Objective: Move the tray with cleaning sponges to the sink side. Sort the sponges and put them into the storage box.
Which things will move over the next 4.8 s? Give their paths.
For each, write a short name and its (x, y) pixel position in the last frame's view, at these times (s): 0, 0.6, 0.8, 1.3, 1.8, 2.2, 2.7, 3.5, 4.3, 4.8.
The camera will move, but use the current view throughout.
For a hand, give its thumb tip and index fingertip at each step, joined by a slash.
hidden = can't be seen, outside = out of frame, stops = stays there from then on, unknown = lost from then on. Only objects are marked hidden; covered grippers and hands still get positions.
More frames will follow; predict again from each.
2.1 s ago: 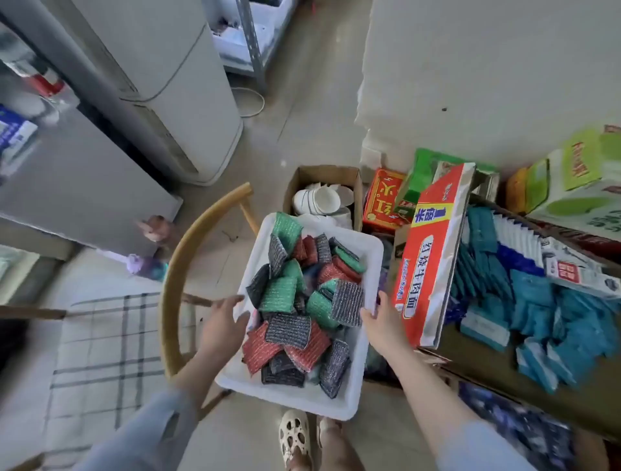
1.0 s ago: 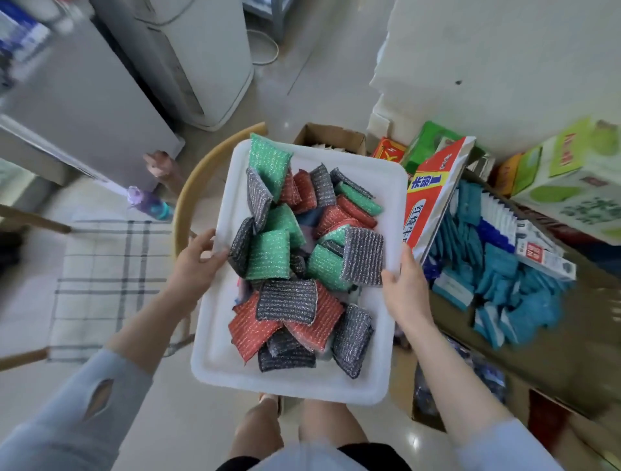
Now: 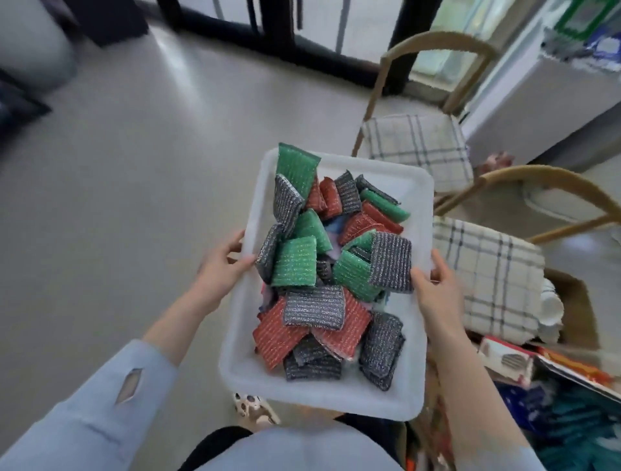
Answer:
white plastic tray: (332, 277) (132, 278) (91, 232) outside outside outside outside outside outside outside
gray scouring sponge: (391, 262) (152, 227) (101, 174) outside outside outside outside outside outside outside
green scouring sponge: (356, 275) (151, 258) (108, 210) outside outside outside outside outside outside outside
gray scouring sponge: (314, 307) (126, 307) (91, 261) outside outside outside outside outside outside outside
green scouring sponge: (295, 262) (58, 281) (18, 239) outside outside outside outside outside outside outside
green scouring sponge: (385, 205) (32, 191) outside outside outside outside outside outside outside outside
green scouring sponge: (297, 168) (11, 189) outside outside outside outside outside outside outside outside
dark gray scouring sponges: (381, 350) (223, 307) (187, 252) (86, 141) outside outside outside outside outside outside
red scouring sponge: (278, 335) (105, 358) (78, 313) outside outside outside outside outside outside outside
left hand: (254, 255)/(247, 226) outside outside outside outside outside outside outside outside outside
right hand: (411, 267)/(424, 242) (190, 214)/(208, 192) (136, 164)/(152, 144) (15, 54)/(26, 40) outside outside outside outside outside outside

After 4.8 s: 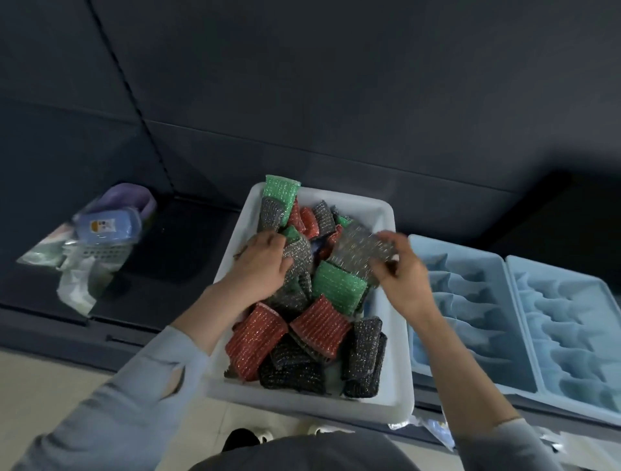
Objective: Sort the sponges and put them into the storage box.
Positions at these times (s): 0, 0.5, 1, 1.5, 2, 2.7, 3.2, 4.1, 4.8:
gray scouring sponge: (361, 252) (345, 275) (350, 267) (468, 252) (423, 246) (429, 241) (435, 235) stops
green scouring sponge: (339, 286) (335, 267) (320, 260) (373, 238) (393, 224) (409, 224) (452, 236) hidden (436, 239)
gray scouring sponge: (296, 257) (300, 260) (323, 243) (345, 228) (366, 212) (387, 209) (377, 217) (415, 229) (422, 252)
green scouring sponge: (289, 235) (281, 291) (311, 254) (368, 270) (392, 256) (404, 257) (383, 251) (404, 261) (385, 238)
left hand: (292, 255)/(283, 238) (305, 264)/(288, 234) (331, 242)/(295, 231) (365, 230)/(343, 218) (383, 217)/(342, 209) (400, 211)/(361, 202) (366, 216)/(344, 204) (404, 228)/(391, 212) (379, 230)/(354, 208)
right hand: (374, 261)/(376, 237) (350, 279)/(356, 260) (355, 266)/(359, 266) (489, 258)/(483, 255) (437, 247)/(432, 240) (413, 228)/(414, 233) (461, 246)/(467, 237) (408, 230)/(407, 236) (441, 271)/(436, 266)

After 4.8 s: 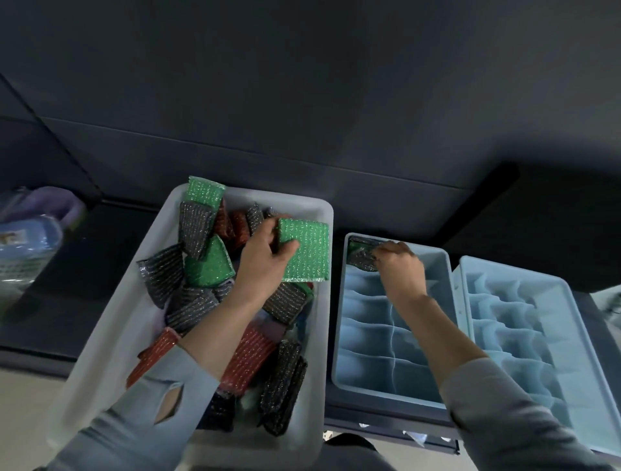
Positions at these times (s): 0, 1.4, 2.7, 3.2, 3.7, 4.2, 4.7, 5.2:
green scouring sponge: (304, 250) (358, 271) (364, 270) stops
green scouring sponge: hidden (292, 281) (285, 248) (292, 237) (288, 259) (379, 372) (362, 355) (383, 279)
red scouring sponge: hidden (274, 251) (284, 222) (288, 203) (270, 224) (273, 249) (297, 262) (293, 271)
gray scouring sponge: hidden hidden (229, 225) (245, 241) (246, 244) (280, 286) (299, 295) (293, 302)
gray scouring sponge: hidden hidden hidden (220, 227) (238, 248) (246, 247) (261, 243) (256, 246)
left hand: (298, 239)/(275, 212) (283, 284)/(292, 264) (220, 225)/(208, 204) (242, 237)/(218, 219) (266, 264)/(253, 238) (283, 252)/(235, 231) (311, 261)/(269, 233) (300, 266)/(264, 235)
right hand: (388, 275)/(382, 270) (373, 276)/(367, 263) (287, 243)/(302, 234) (298, 228)/(317, 216) (293, 249)/(299, 256) (351, 266)/(342, 267) (364, 334)/(396, 341) (399, 277)/(404, 276)

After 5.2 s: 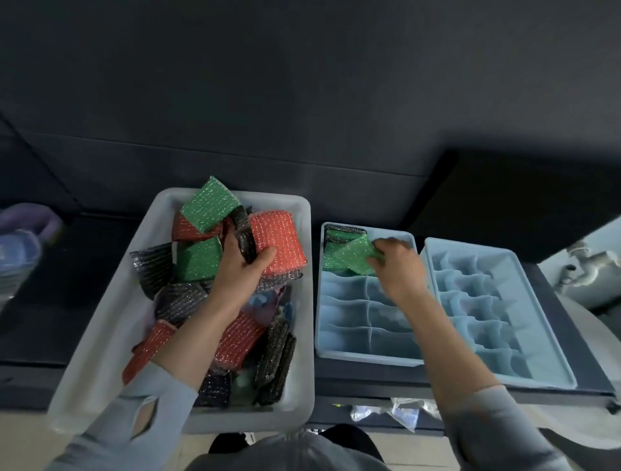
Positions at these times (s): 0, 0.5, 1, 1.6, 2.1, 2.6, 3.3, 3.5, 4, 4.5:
green scouring sponge: (357, 254) (337, 262) (336, 252) stops
red scouring sponge: (278, 242) (266, 243) (311, 228) (342, 262) (336, 261) stops
gray scouring sponge: (279, 280) (268, 281) (299, 267) (270, 239) (279, 246) (338, 235) (333, 276) stops
gray scouring sponge: (243, 233) (236, 244) (277, 248) (242, 238) (247, 239) (284, 253) (278, 265) (287, 269) (361, 254) (333, 285)
left hand: (284, 243)/(249, 226) (265, 248)/(245, 226) (303, 241)/(289, 221) (270, 248)/(242, 210) (272, 248)/(264, 221) (269, 256)/(260, 213) (263, 260)/(257, 239) (271, 262)/(268, 241) (301, 284)/(305, 265) (308, 293)/(304, 265)
right hand: (372, 256)/(376, 255) (360, 272)/(349, 257) (313, 227)/(316, 226) (349, 263)/(349, 258) (336, 245)/(341, 259) (347, 235)/(349, 237) (353, 282)/(345, 269) (331, 253)/(334, 255) (372, 252)/(375, 246) (360, 299)/(344, 284)

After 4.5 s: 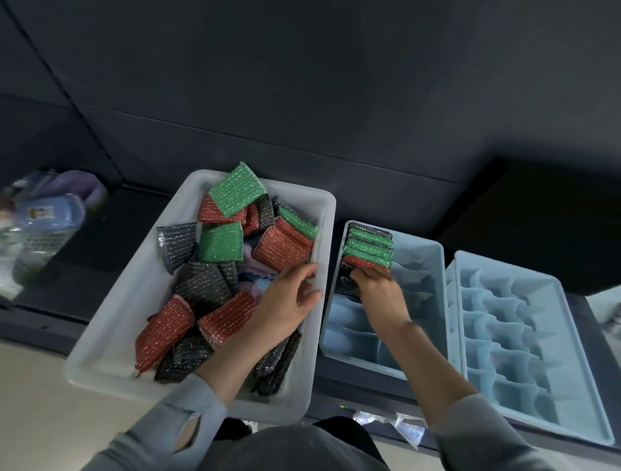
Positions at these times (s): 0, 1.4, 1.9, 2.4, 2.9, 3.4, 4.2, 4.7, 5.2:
red scouring sponge: (294, 233) (275, 225) (264, 195) (294, 224) (269, 252) (369, 268) (349, 297) stops
green scouring sponge: (298, 222) (274, 207) (267, 197) (249, 217) (227, 242) (259, 243) (293, 253) (360, 266) (346, 312)
gray scouring sponge: (294, 211) (269, 195) (249, 175) (288, 184) (237, 209) (248, 205) (281, 213) (291, 251) (284, 267)
green scouring sponge: (237, 188) (238, 183) (228, 206) (216, 215) (232, 227) (232, 220) (258, 227) (255, 229) (252, 235)
red scouring sponge: (280, 249) (267, 243) (253, 223) (246, 236) (245, 248) (246, 242) (270, 254) (268, 266) (267, 275)
left hand: (320, 290)/(319, 262) (239, 186)/(228, 165) (261, 223)/(252, 203) (249, 238)/(239, 221) (276, 252)/(260, 225) (270, 241)/(237, 210) (307, 249)/(262, 213) (290, 243)/(252, 228) (283, 257)/(262, 237)
right hand: (374, 305)/(360, 286) (275, 243)/(295, 209) (276, 210)/(288, 193) (314, 215)/(317, 212) (292, 233)/(295, 230) (386, 263)/(392, 254) (331, 248)/(337, 241) (366, 248)/(370, 243) (366, 315)/(363, 300)

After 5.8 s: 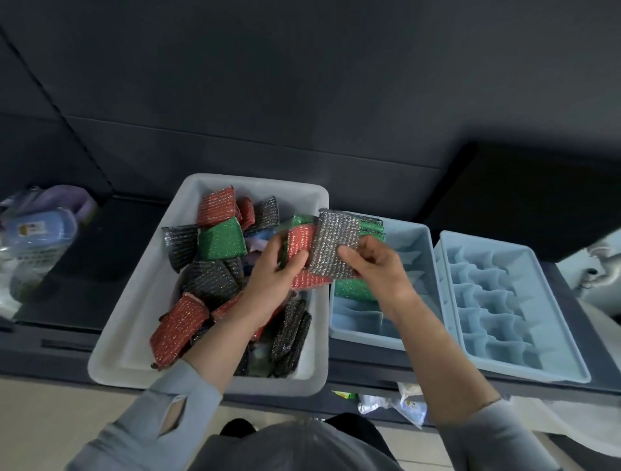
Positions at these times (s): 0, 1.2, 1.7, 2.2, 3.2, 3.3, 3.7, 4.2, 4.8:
gray scouring sponge: (334, 244) (349, 288) stops
green scouring sponge: (301, 221) (329, 230) (369, 283) (347, 295) stops
red scouring sponge: (303, 255) (315, 258) (307, 257) (302, 259) (357, 318) (350, 315) (345, 314) hidden hidden
dark gray scouring sponges: (290, 337) (290, 337) (290, 337) (290, 337) (290, 337) (290, 337) (290, 337) (286, 347) (282, 303)
red scouring sponge: (179, 329) (179, 329) (179, 329) (179, 329) (179, 329) (179, 329) (179, 329) (191, 314) (166, 320)
left hand: (309, 251)/(301, 232) (307, 252)/(308, 233) (292, 252)/(294, 239) (291, 259)/(291, 243) (325, 304)/(329, 283) (325, 304)/(329, 282) (293, 304)/(294, 275) (213, 325)/(181, 279) (256, 308)/(229, 267)
right hand: (340, 249)/(347, 256) (344, 258)/(342, 259) (383, 283)/(381, 279) (371, 309)/(359, 290) (370, 324)/(368, 313) (372, 327)/(363, 315) (355, 301)/(356, 293) (296, 356)/(271, 322) (291, 308)/(282, 278)

